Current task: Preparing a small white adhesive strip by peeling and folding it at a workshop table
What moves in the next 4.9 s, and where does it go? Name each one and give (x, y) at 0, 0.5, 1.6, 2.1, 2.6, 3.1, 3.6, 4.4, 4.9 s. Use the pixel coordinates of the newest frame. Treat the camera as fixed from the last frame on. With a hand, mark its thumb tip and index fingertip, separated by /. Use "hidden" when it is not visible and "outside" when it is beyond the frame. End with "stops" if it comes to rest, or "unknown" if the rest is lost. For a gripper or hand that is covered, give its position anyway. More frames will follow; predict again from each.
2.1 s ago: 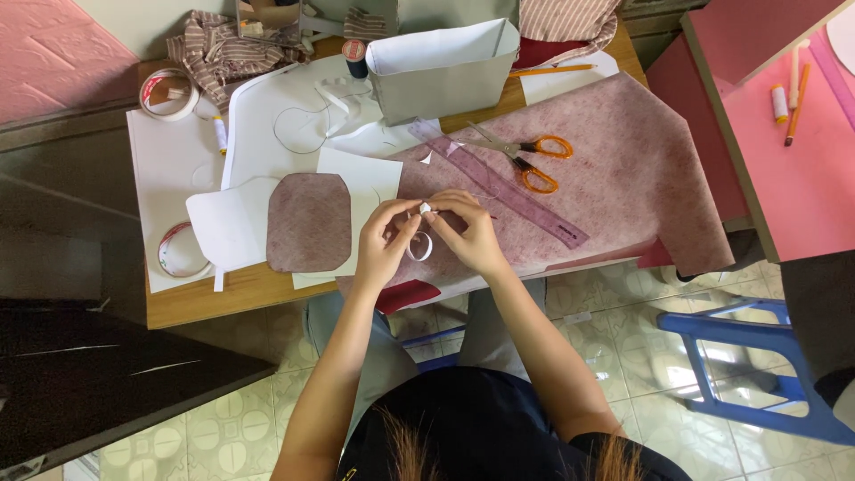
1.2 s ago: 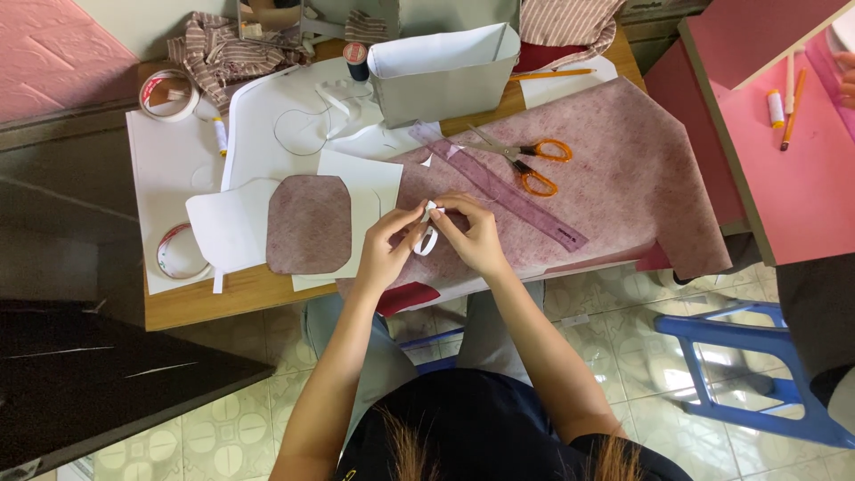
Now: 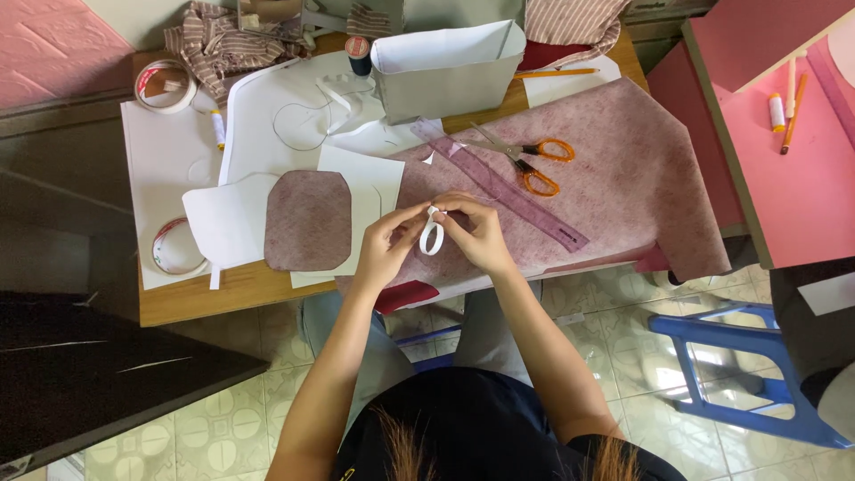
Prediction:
white adhesive tape strip: (432, 231) (442, 230) (444, 218) (442, 208) (444, 209) (434, 205) (429, 200) stops

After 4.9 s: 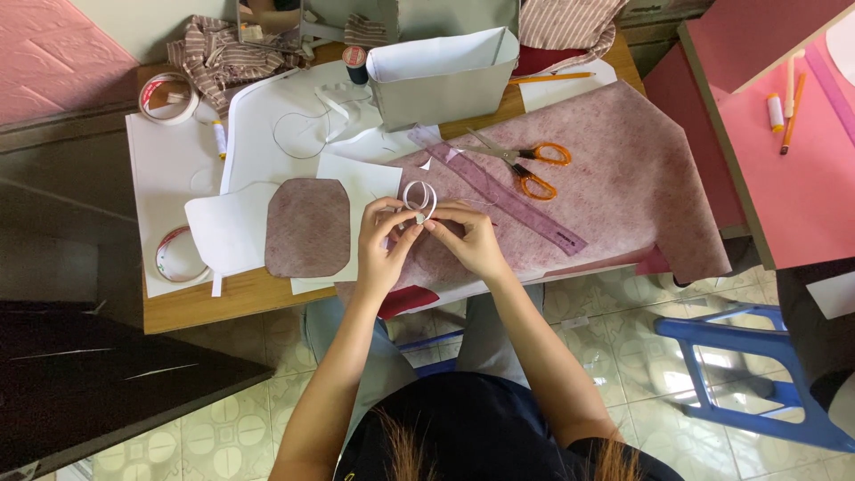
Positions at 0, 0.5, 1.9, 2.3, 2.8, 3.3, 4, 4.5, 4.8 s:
left hand: (421, 223)/(418, 211) (421, 226)/(421, 214) (425, 227)/(425, 210) (431, 233)/(426, 216) (430, 239)/(420, 224) (428, 240)/(422, 225) (422, 229)/(420, 217) (414, 225)/(413, 218) (416, 221)/(415, 212)
right hand: (425, 223)/(421, 214) (424, 228)/(428, 215) (424, 223)/(424, 216) (424, 228)/(424, 223) (420, 236)/(420, 229) (421, 238)/(422, 232) (424, 227)/(426, 199) (418, 231)/(425, 211) (424, 226)/(422, 213)

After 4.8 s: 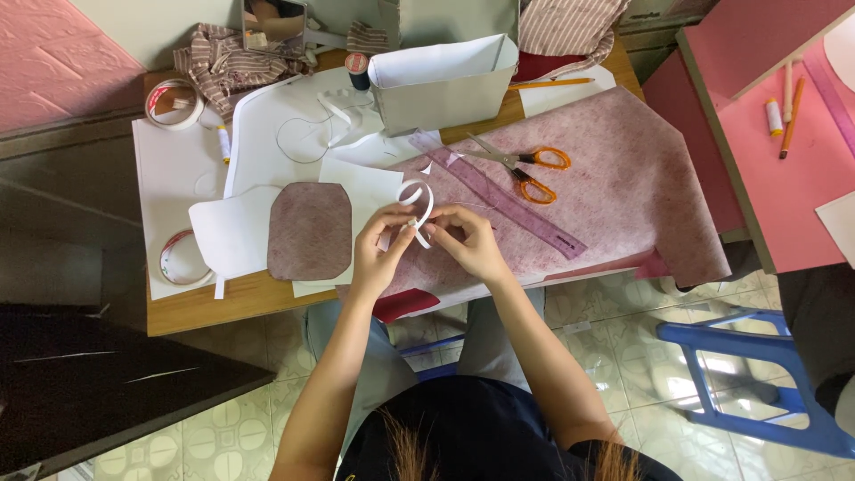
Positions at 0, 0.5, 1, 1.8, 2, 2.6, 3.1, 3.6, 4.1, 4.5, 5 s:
white adhesive tape strip: (419, 210) (421, 214) (425, 216) (423, 214) (420, 218) (420, 223) (423, 222) (424, 224) (425, 230) (424, 233) (419, 241)
left hand: (416, 224)/(415, 216) (421, 231)/(417, 219) (431, 240)/(424, 219) (425, 233)/(418, 220) (429, 236)/(423, 220) (426, 235)/(420, 217) (429, 237)/(422, 218) (425, 232)/(423, 216) (416, 228)/(426, 214) (426, 241)/(423, 221) (430, 239)/(421, 225)
right hand: (424, 229)/(423, 217) (420, 239)/(420, 238) (427, 234)/(421, 236) (431, 229)/(434, 219) (426, 231)/(427, 209) (423, 233)/(420, 212) (424, 232)/(425, 222) (429, 228)/(425, 224) (433, 225)/(430, 225) (430, 227)/(426, 228) (427, 234)/(423, 230)

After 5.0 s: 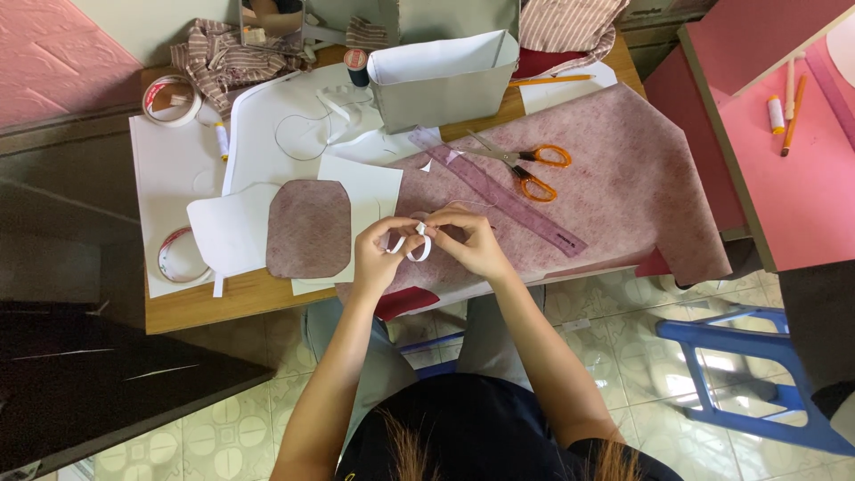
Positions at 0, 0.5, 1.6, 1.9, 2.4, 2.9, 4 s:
white adhesive tape strip: (419, 238) (419, 235) (429, 229) (430, 234) (439, 226) (420, 224) (404, 218)
left hand: (431, 236)/(421, 222) (432, 238)/(422, 224) (428, 240)/(423, 223) (429, 240)/(424, 225) (435, 241)/(426, 224) (425, 232)/(421, 217) (396, 217)/(394, 207)
right hand: (428, 232)/(424, 227) (427, 232)/(419, 224) (434, 224)/(429, 229) (425, 230)/(426, 229) (445, 194)/(432, 224) (421, 239)/(423, 215) (430, 223)/(436, 214)

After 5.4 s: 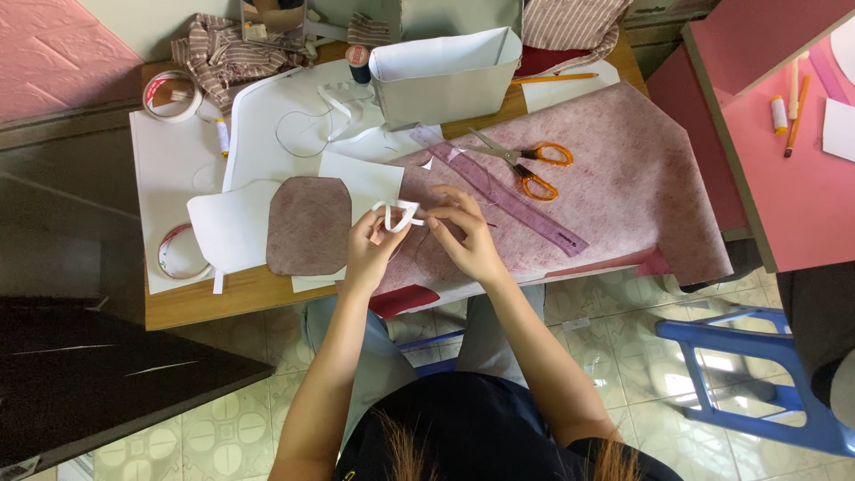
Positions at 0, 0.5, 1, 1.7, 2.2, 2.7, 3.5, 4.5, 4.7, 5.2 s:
white adhesive tape strip: (401, 215) (408, 225) (416, 235) (425, 238) (425, 242) (418, 238) (412, 226) (415, 232) (412, 224) (408, 210)
left hand: (415, 223)/(407, 212) (416, 227)/(410, 215) (421, 230)/(416, 218) (408, 217)/(414, 200) (434, 242)/(427, 214) (424, 227)/(420, 215) (408, 216)/(401, 199) (428, 234)/(420, 215) (425, 233)/(420, 214) (405, 218)/(401, 206)
right hand: (429, 220)/(420, 215) (426, 232)/(421, 218) (420, 236)/(421, 217) (427, 231)/(425, 214) (428, 230)/(423, 220) (430, 222)/(421, 213) (418, 229)/(419, 222) (423, 228)/(423, 215) (422, 229)/(422, 217) (435, 219)/(442, 211)

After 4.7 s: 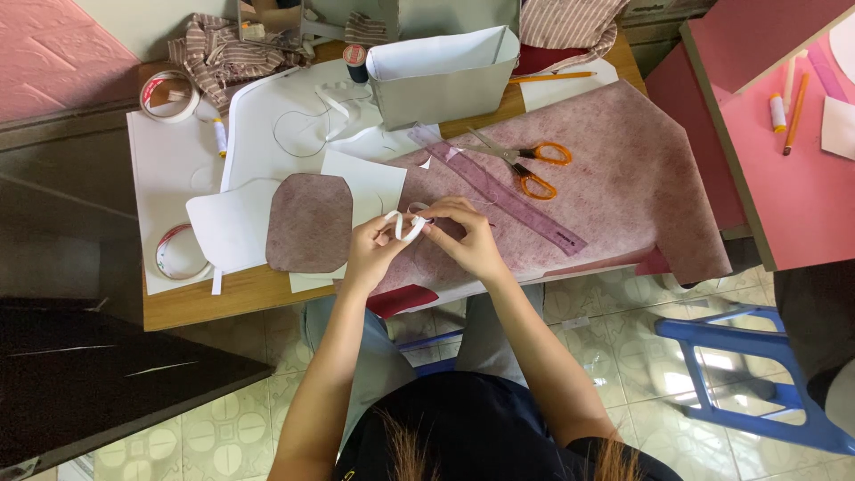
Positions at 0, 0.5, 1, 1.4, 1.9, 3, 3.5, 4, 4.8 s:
left hand: (423, 233)/(418, 214) (403, 218)/(400, 206) (412, 220)/(406, 209) (424, 230)/(414, 223) (420, 229)/(411, 227) (417, 224)/(407, 218) (418, 225)/(411, 214) (421, 230)/(414, 214) (416, 232)/(414, 218)
right hand: (421, 229)/(421, 217) (434, 219)/(441, 211) (427, 223)/(418, 212) (423, 229)/(423, 218) (419, 234)/(428, 224) (425, 236)/(422, 220) (427, 222)/(423, 235) (416, 236)/(413, 229) (419, 232)/(422, 217)

